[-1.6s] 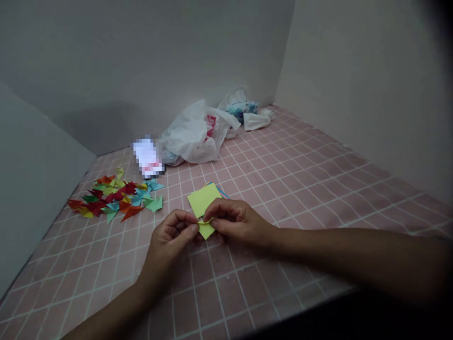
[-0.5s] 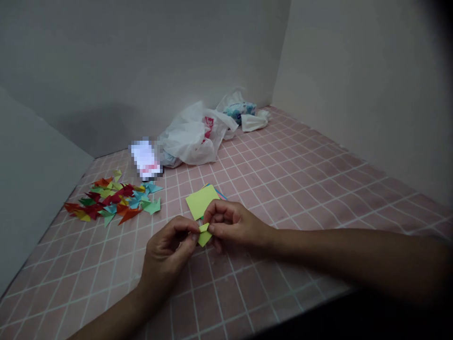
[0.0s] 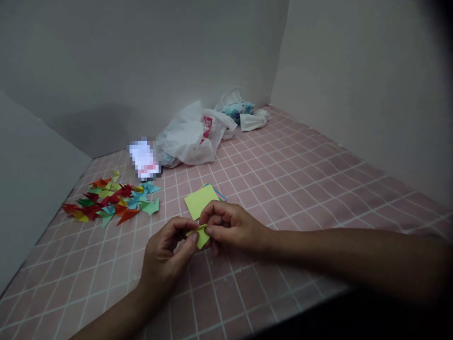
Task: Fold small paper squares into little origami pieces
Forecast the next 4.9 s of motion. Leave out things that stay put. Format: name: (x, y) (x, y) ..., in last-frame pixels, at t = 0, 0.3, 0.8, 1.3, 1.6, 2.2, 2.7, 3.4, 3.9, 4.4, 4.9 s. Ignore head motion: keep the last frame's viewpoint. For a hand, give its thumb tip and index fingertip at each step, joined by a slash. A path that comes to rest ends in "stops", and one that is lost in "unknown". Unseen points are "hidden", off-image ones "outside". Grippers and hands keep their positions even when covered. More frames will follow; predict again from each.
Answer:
left hand: (195, 233)/(197, 232) (201, 235)/(199, 233) (196, 237)/(196, 239) (200, 236)/(198, 237) (196, 236)/(197, 234) (198, 233)/(201, 232) (197, 231)/(200, 230) (198, 230)/(200, 230) (190, 226)/(192, 220) (196, 226)/(197, 233) (190, 225)/(198, 227)
right hand: (203, 233)/(203, 227) (205, 239)/(206, 231) (206, 236)/(206, 229) (209, 239)/(206, 227) (206, 237)/(204, 230) (203, 234)/(207, 236) (203, 231)/(205, 236) (202, 229)/(207, 235) (204, 221)/(209, 230) (203, 224)/(210, 230) (204, 221)/(210, 226)

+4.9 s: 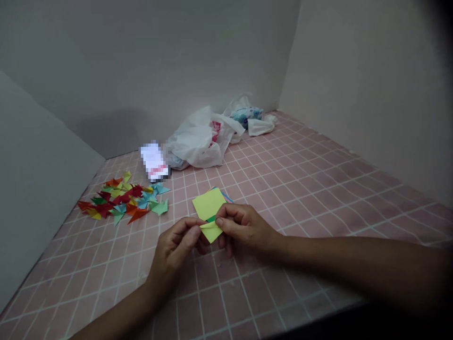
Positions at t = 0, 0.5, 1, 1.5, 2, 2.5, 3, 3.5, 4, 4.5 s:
small folded yellow origami paper: (211, 231) (209, 233) (208, 232) (209, 234) (211, 237) (210, 238) (207, 231) (206, 232) (210, 241) (209, 235)
left hand: (199, 226)/(206, 228) (199, 228)/(204, 234) (198, 226)/(201, 223) (200, 228)/(201, 222) (205, 230)/(205, 221) (199, 234)/(201, 222) (203, 233)/(207, 235) (206, 233)/(208, 238) (206, 232)/(202, 246) (205, 226)/(203, 222)
right hand: (213, 222)/(219, 228) (212, 226)/(217, 232) (212, 224)/(217, 232) (212, 225)/(217, 233) (212, 227)/(217, 236) (211, 235)/(215, 236) (214, 235)/(216, 236) (212, 233)/(216, 237) (212, 236)/(217, 238) (210, 231)/(215, 227)

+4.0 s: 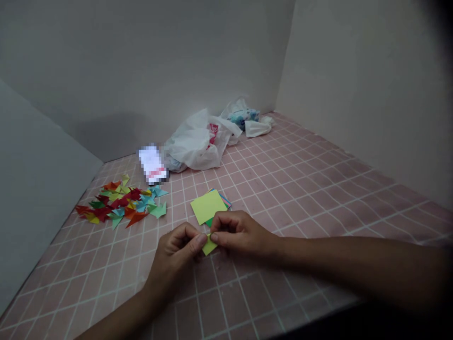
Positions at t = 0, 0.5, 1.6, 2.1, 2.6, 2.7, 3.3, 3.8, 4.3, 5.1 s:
small folded yellow origami paper: (209, 245) (207, 238) (205, 231) (208, 228) stops
left hand: (204, 235)/(200, 249) (203, 230)/(201, 225) (202, 231)/(202, 220) (204, 236)/(207, 222) (207, 240)/(209, 222) (206, 239)/(208, 222) (203, 236)/(201, 222) (208, 233)/(207, 232) (209, 233)/(207, 243) (205, 231)/(204, 244)
right hand: (210, 239)/(216, 241) (208, 234)/(213, 230) (210, 239)/(210, 240) (213, 232)/(216, 236) (213, 231)/(218, 234) (213, 231)/(218, 234) (212, 230)/(214, 224) (211, 234)/(213, 224) (212, 235)/(213, 224) (209, 232)/(216, 235)

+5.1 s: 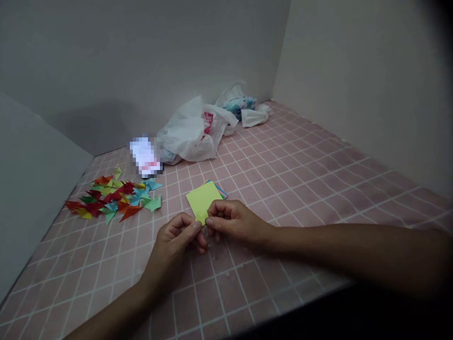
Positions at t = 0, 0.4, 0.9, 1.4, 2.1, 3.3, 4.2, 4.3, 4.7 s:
small folded yellow origami paper: (202, 218) (203, 219) (204, 224) (201, 222) (204, 230) (208, 231) (204, 225) stops
left hand: (200, 222)/(199, 235) (203, 223)/(198, 235) (198, 219)/(197, 231) (196, 223)/(196, 230) (201, 227)/(199, 234) (206, 232)/(205, 238) (201, 229)/(204, 240) (203, 229)/(204, 239) (201, 222)/(206, 237)
right hand: (204, 223)/(211, 226) (204, 220)/(211, 228) (203, 224)/(213, 228) (202, 228)/(210, 232) (204, 230)/(212, 237) (204, 225)/(209, 229) (207, 224)/(212, 229) (206, 225)/(212, 231) (207, 218)/(215, 223)

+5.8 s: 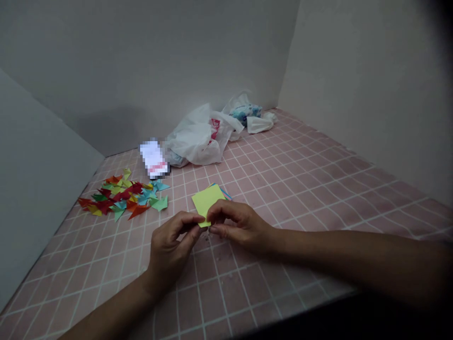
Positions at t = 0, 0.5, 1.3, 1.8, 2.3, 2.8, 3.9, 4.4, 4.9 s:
small folded yellow origami paper: (205, 223) (206, 219) (208, 221) (208, 221) (208, 224) (209, 229) (205, 222) (211, 225) (212, 231)
left hand: (199, 225)/(203, 222) (201, 226)/(208, 225) (208, 228)/(196, 224) (204, 220)/(196, 216) (200, 219)/(199, 213) (212, 235)/(213, 226) (208, 227)/(205, 214) (208, 225)/(204, 217) (210, 228)/(206, 227)
right hand: (211, 230)/(211, 225) (211, 226)/(215, 227) (211, 232)/(218, 218) (211, 230)/(218, 214) (211, 233)/(217, 215) (215, 235)/(216, 218) (208, 222)/(216, 228) (209, 223)/(215, 225) (207, 232)/(213, 228)

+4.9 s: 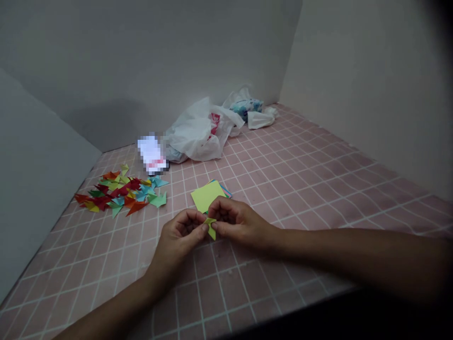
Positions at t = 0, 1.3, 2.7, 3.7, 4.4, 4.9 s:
small folded yellow origami paper: (211, 228) (211, 231) (209, 224) (208, 222) (209, 214) (207, 214)
left hand: (210, 225)/(205, 224) (206, 221)/(207, 223) (200, 226)/(205, 229) (204, 217)/(204, 218) (212, 223)/(208, 220) (205, 216)/(204, 227)
right hand: (207, 229)/(213, 224) (218, 226)/(213, 230) (208, 228)/(210, 230) (211, 215)/(211, 221) (212, 205)/(217, 213) (210, 218)/(216, 223)

